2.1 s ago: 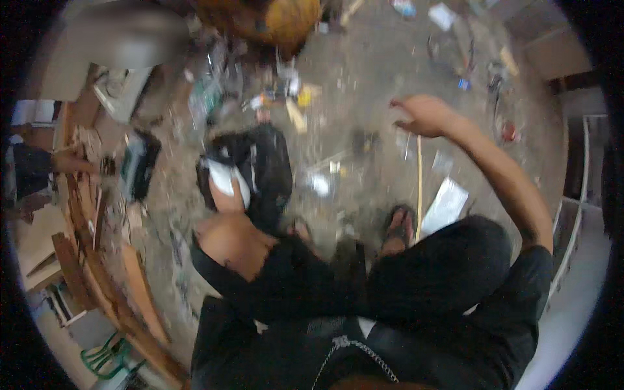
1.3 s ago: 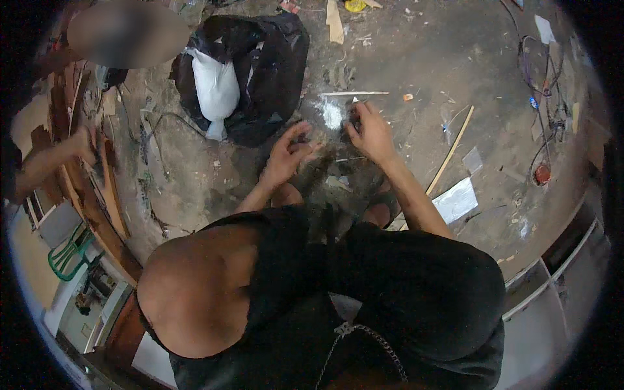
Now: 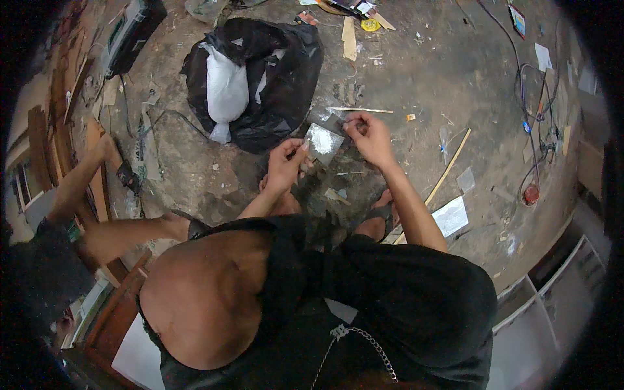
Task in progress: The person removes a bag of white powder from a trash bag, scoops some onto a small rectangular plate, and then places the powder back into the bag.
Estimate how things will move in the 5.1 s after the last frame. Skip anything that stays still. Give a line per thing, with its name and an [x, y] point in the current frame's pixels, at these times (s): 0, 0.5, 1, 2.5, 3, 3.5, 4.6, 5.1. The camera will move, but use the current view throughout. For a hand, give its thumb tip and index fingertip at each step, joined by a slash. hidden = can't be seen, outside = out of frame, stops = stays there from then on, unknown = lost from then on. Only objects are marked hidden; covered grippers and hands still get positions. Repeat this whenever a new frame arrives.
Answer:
left hand: [306, 146]/[308, 146] [293, 152]/[296, 155] [333, 81]/[332, 83] unknown
right hand: [346, 128]/[347, 124] [340, 130]/[347, 122] [464, 235]/[468, 231] [536, 352]/[542, 343] unknown

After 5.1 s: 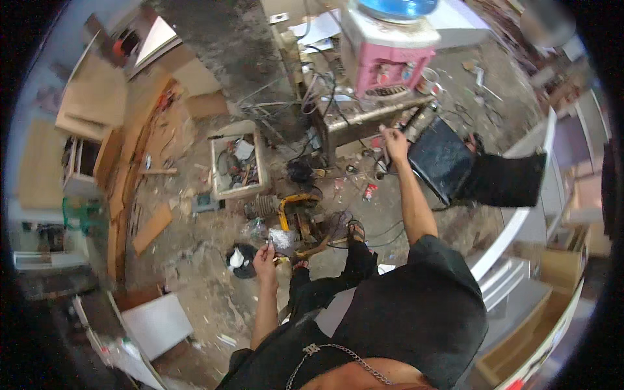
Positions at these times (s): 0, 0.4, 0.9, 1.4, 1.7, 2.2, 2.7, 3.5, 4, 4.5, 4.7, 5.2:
square metal plate: [280, 240] [292, 264] [277, 291] [267, 309] [247, 350] [219, 380] [195, 385] outside outside outside outside outside
clear plastic cup: hidden hidden hidden hidden hidden [268, 281] [180, 301] [194, 363] outside outside outside outside
left hand: [269, 248]/[271, 248] [287, 272]/[286, 270] [276, 299]/[280, 298] [265, 318]/[267, 314] [247, 355]/[250, 353] [222, 384]/[225, 383] outside outside outside outside outside outside
right hand: [379, 131]/[383, 135] [336, 118]/[345, 112] [337, 182]/[339, 176] [321, 226]/[325, 220] [304, 273]/[309, 266] [270, 287]/[272, 280] [183, 306]/[184, 304] [188, 365]/[189, 363] outside outside outside outside

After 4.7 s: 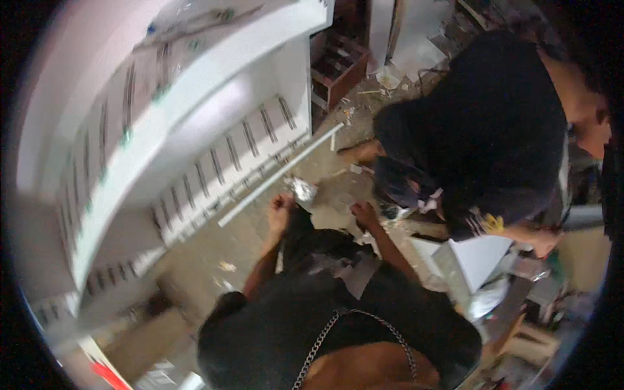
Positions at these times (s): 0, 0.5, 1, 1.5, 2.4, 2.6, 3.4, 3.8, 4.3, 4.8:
square metal plate: [303, 190] [289, 126] [330, 79] [401, 36] [438, 11] [433, 17] [405, 49] [404, 53] stops
clear plastic cup: [343, 203] [344, 142] [382, 100] [433, 94] [469, 38] [453, 27] [426, 39] stops
left hand: [286, 196]/[287, 201] [279, 123]/[280, 126] [319, 75]/[317, 77] [393, 28]/[393, 32] [435, 7]/[433, 9] [431, 14]/[430, 17] [405, 49]/[403, 51] [405, 54]/[405, 56] [407, 55]/[406, 57] [410, 58]/[408, 60]
right hand: [349, 206]/[351, 208] [350, 147]/[349, 153] [381, 105]/[384, 106] [434, 99]/[432, 102] [473, 42]/[474, 45] [457, 31]/[457, 33] [427, 41]/[429, 41] [426, 40]/[428, 41] [433, 41]/[435, 43] [427, 50]/[423, 49]

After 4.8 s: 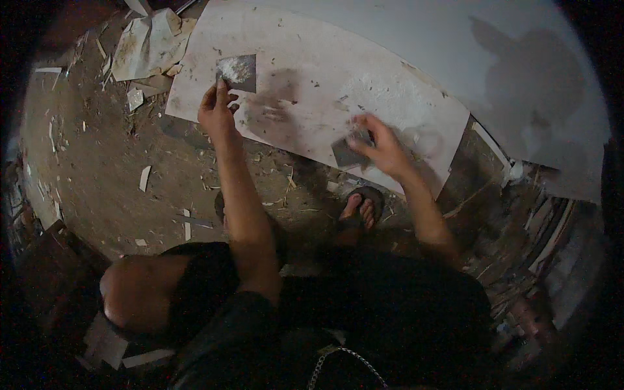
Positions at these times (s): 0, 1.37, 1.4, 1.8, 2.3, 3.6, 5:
square metal plate: [237, 73] [194, 117] [191, 119] [185, 111] [171, 125] [161, 139] [281, 76]
dark metal scraper plate: [350, 150] [330, 76] [319, 95] [347, 129] [350, 73] [342, 55] [345, 156]
left hand: [217, 83]/[219, 85] [181, 135]/[182, 133] [181, 134]/[183, 132] [172, 135]/[173, 133] [157, 155]/[157, 150] [151, 168]/[147, 165] [279, 84]/[275, 81]
right hand: [349, 145]/[350, 126] [328, 84]/[335, 77] [322, 107]/[328, 98] [356, 130]/[361, 127] [362, 79]/[373, 68] [354, 60]/[365, 52] [352, 157]/[360, 150]

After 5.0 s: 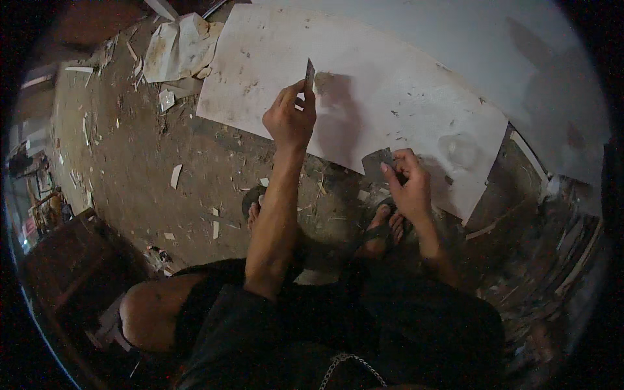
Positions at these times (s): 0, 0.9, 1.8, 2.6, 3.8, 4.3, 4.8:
square metal plate: [309, 78] [310, 103] [310, 88] stops
dark metal scraper plate: [378, 164] [390, 140] [393, 102] stops
left hand: [309, 86]/[306, 83] [299, 104]/[299, 108] [206, 109]/[198, 115] unknown
right hand: [386, 165]/[395, 157] [402, 135]/[407, 126] [427, 142]/[437, 119] unknown

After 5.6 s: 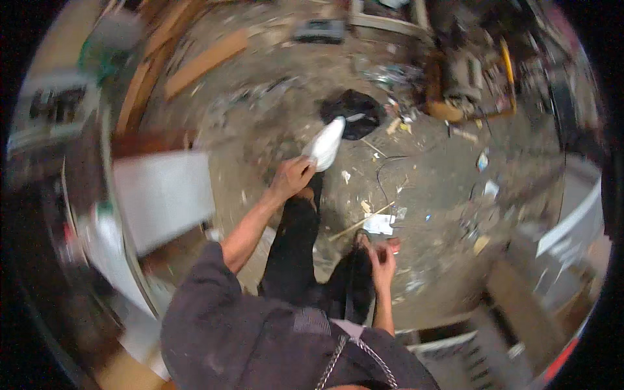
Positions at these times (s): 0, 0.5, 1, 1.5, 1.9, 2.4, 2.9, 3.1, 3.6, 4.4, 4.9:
plastic bag of white powder: [325, 146] [256, 368] [198, 370] [160, 334] [135, 320] [139, 299] [155, 288] stops
left hand: [311, 166]/[306, 166] [230, 386]/[229, 383] [189, 383]/[185, 378] [150, 340]/[155, 342] [129, 324]/[136, 326] [136, 300]/[142, 302] [153, 293]/[156, 293] [157, 294]/[159, 293] stops
right hand: [366, 253]/[371, 248] [241, 364]/[236, 346] [187, 366]/[194, 367] [155, 331]/[159, 329] [130, 324]/[134, 322] [135, 303]/[136, 305] [152, 293]/[156, 296] [155, 294]/[160, 297] stops

